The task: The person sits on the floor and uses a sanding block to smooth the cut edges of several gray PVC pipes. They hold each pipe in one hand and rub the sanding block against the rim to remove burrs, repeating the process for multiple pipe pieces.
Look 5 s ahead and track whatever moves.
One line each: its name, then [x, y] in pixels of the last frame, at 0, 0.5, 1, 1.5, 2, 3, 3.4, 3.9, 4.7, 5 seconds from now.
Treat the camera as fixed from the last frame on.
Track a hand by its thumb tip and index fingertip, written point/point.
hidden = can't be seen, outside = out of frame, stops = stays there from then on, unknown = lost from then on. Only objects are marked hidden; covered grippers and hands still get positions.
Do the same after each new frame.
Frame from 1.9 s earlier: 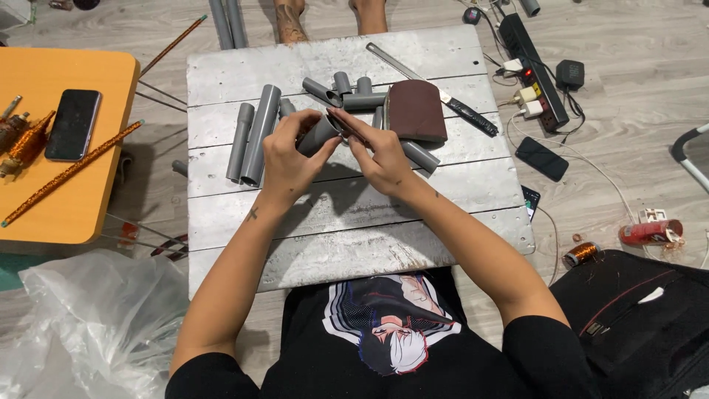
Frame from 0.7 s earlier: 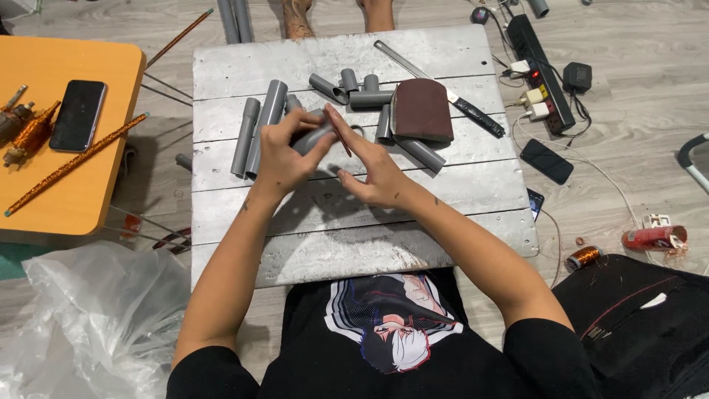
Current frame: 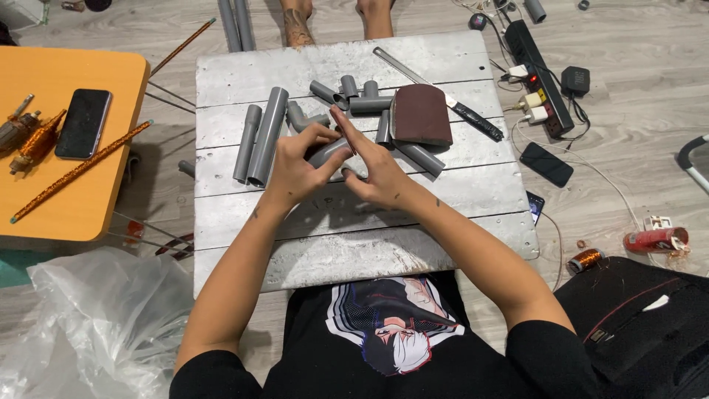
short gray PVC pipe: [327, 152] [315, 143] [330, 155] [315, 140] [326, 146] [335, 149] [334, 147] [334, 149] [315, 135] [320, 138]
small folded maroon sandpaper: [346, 134] [342, 135] [343, 130] [354, 128] [357, 131] [431, 145] [368, 146] [356, 145] [340, 129] [340, 127]
left hand: [350, 150]/[340, 139] [339, 136]/[330, 127] [352, 150]/[345, 139] [336, 138]/[327, 117] [344, 151]/[341, 128] [347, 155]/[344, 133] [349, 155]/[349, 132] [346, 160]/[345, 133] [337, 133]/[322, 115] [340, 137]/[328, 120]
right hand: [343, 168]/[335, 111] [342, 170]/[333, 112] [349, 164]/[336, 110] [370, 127]/[353, 119] [374, 121]/[368, 116] [428, 126]/[424, 122] [381, 128]/[373, 126] [353, 134]/[348, 121] [346, 150]/[331, 109] [343, 157]/[332, 109]

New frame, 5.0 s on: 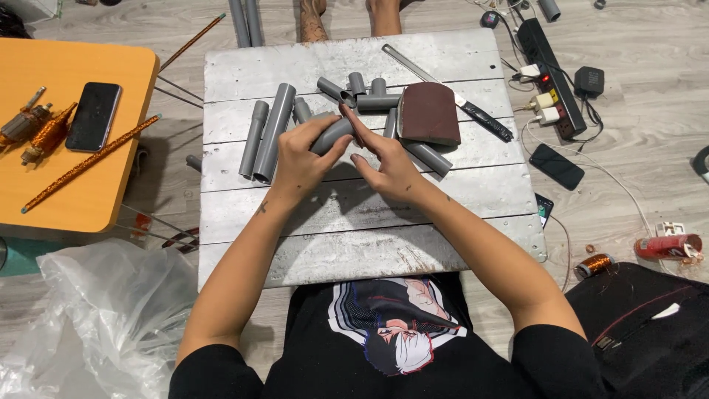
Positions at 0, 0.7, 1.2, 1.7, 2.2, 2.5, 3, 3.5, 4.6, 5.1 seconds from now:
short gray PVC pipe: [331, 136] [329, 136] [335, 140] [328, 132] [335, 142] [338, 143] [330, 133] [344, 148] stops
left hand: [351, 136]/[340, 118] [350, 137]/[340, 121] [359, 143]/[343, 124] [349, 136]/[337, 116] [352, 145]/[342, 124] [354, 146]/[345, 123] [345, 137]/[334, 116] [357, 154]/[351, 130] [352, 142]/[343, 121] [357, 146]/[349, 123]
right hand: [353, 155]/[344, 107] [350, 159]/[344, 106] [360, 147]/[347, 102] [358, 158]/[344, 106] [364, 162]/[349, 115] [366, 162]/[352, 116] [360, 163]/[346, 116] [361, 156]/[348, 108] [363, 154]/[354, 112] [366, 148]/[354, 105]

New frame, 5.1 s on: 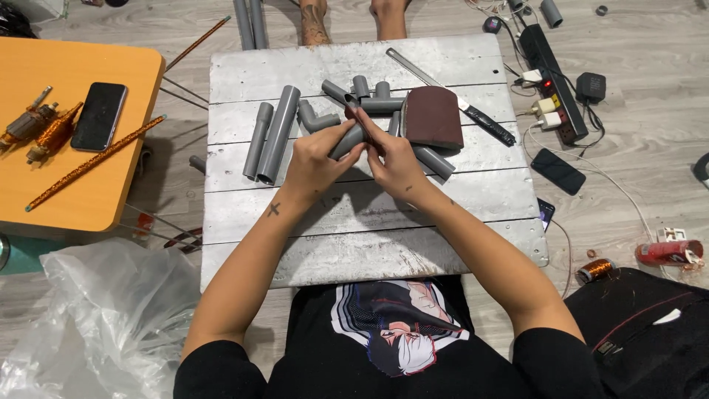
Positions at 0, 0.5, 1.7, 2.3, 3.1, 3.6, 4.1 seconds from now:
short gray PVC pipe: [347, 141] [336, 129] [332, 128] [349, 144] stops
small folded maroon sandpaper: [359, 126] [360, 127] [372, 129] [384, 127] [401, 96] [389, 107] [382, 105]
left hand: [361, 145]/[353, 121] [350, 132]/[339, 111] [352, 136]/[343, 107] [368, 150]/[351, 107] [369, 164]/[356, 108] [367, 164]/[349, 114] [366, 163]/[349, 116]
right hand: [371, 146]/[359, 103] [371, 147]/[357, 107] [387, 130]/[373, 124] [396, 124]/[389, 102] [413, 99]/[416, 80] [410, 115]/[420, 81] [392, 110]/[399, 94]

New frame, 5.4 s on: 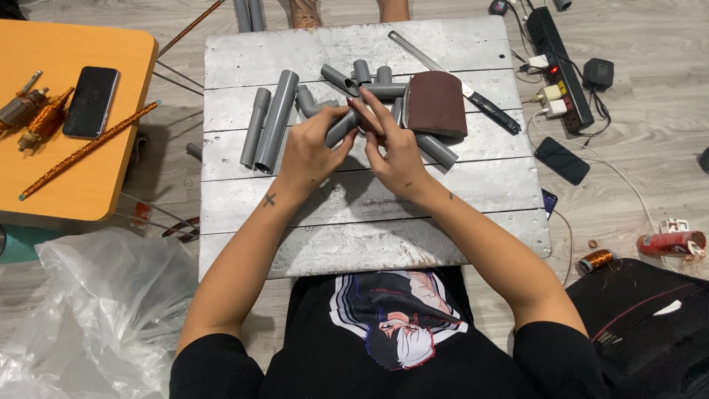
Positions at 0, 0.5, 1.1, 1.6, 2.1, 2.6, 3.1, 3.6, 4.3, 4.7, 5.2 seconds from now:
right hand: [372, 133]/[364, 87] [376, 130]/[364, 83] [376, 129]/[364, 84] [370, 131]/[357, 96] [366, 136]/[355, 101] [366, 137]/[354, 102] [365, 142]/[350, 108] [360, 140]/[349, 104] [362, 146]/[351, 103] [362, 150]/[352, 101] [364, 151]/[352, 99]

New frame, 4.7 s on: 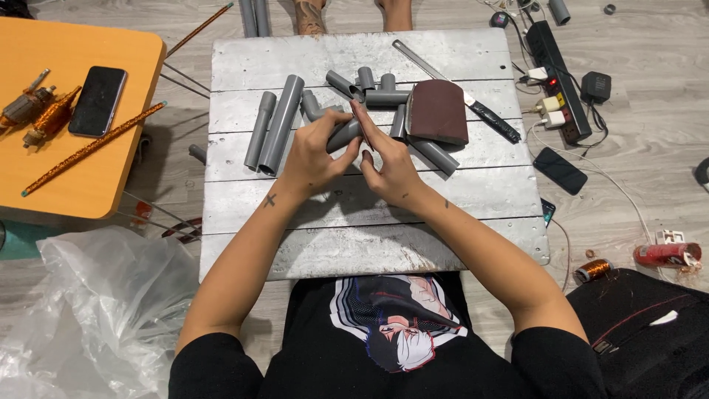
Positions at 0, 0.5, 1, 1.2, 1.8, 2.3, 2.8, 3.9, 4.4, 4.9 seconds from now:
short gray PVC pipe: [343, 135] [345, 135] [339, 129] [342, 129] [346, 134] [344, 132] [346, 129] [356, 129] [348, 121] [345, 116]
small folded maroon sandpaper: [361, 122] [361, 120] [387, 104] [379, 119] [380, 119] [371, 122] [366, 119] stops
left hand: [361, 137]/[352, 120] [361, 137]/[352, 121] [358, 138]/[351, 114] [357, 141]/[355, 116] [359, 148]/[357, 117] [360, 136]/[352, 115] [363, 131]/[353, 112] [366, 135]/[361, 113] [360, 124]/[356, 105] [360, 122]/[353, 103]
right hand: [365, 150]/[356, 101] [366, 151]/[356, 99] [407, 100]/[389, 84] [398, 114]/[382, 101] [393, 116]/[396, 104] [373, 132]/[362, 109] [373, 140]/[364, 101] stops

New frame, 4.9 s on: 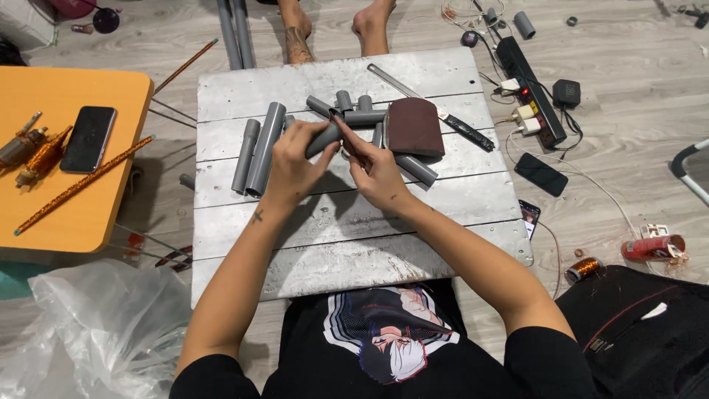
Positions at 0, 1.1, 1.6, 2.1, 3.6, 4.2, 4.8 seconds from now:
short gray PVC pipe: [322, 139] [325, 145] [335, 152] [323, 147] [330, 154] stops
small folded maroon sandpaper: [343, 135] [361, 140] [364, 126] [355, 133] [347, 133] [343, 130] [340, 127]
left hand: [338, 143]/[329, 126] [344, 158]/[333, 126] [347, 165]/[337, 133] [341, 148]/[332, 129] [349, 157]/[340, 136] [349, 158]/[339, 137] [351, 152]/[340, 134]
right hand: [354, 158]/[339, 121] [375, 138]/[371, 126] [382, 129]/[378, 110] [365, 142]/[362, 130] [357, 171]/[343, 120] [354, 171]/[339, 114] [353, 172]/[337, 111]

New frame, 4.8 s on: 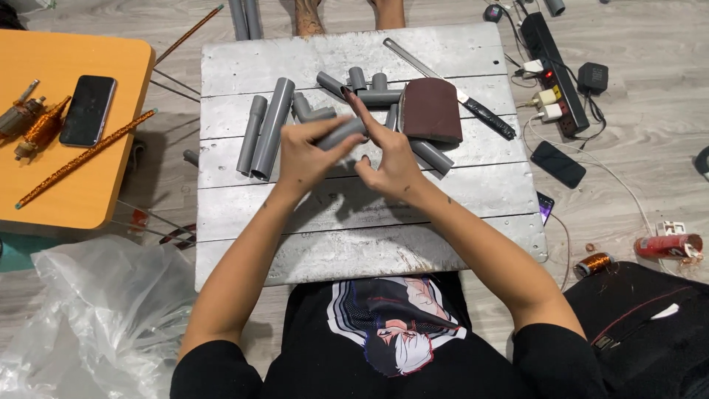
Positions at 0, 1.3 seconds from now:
small folded maroon sandpaper: [353, 109] [374, 111]
left hand: [364, 136]/[352, 116] [349, 137]/[343, 112]
right hand: [364, 157]/[350, 92] [393, 110]/[384, 101]

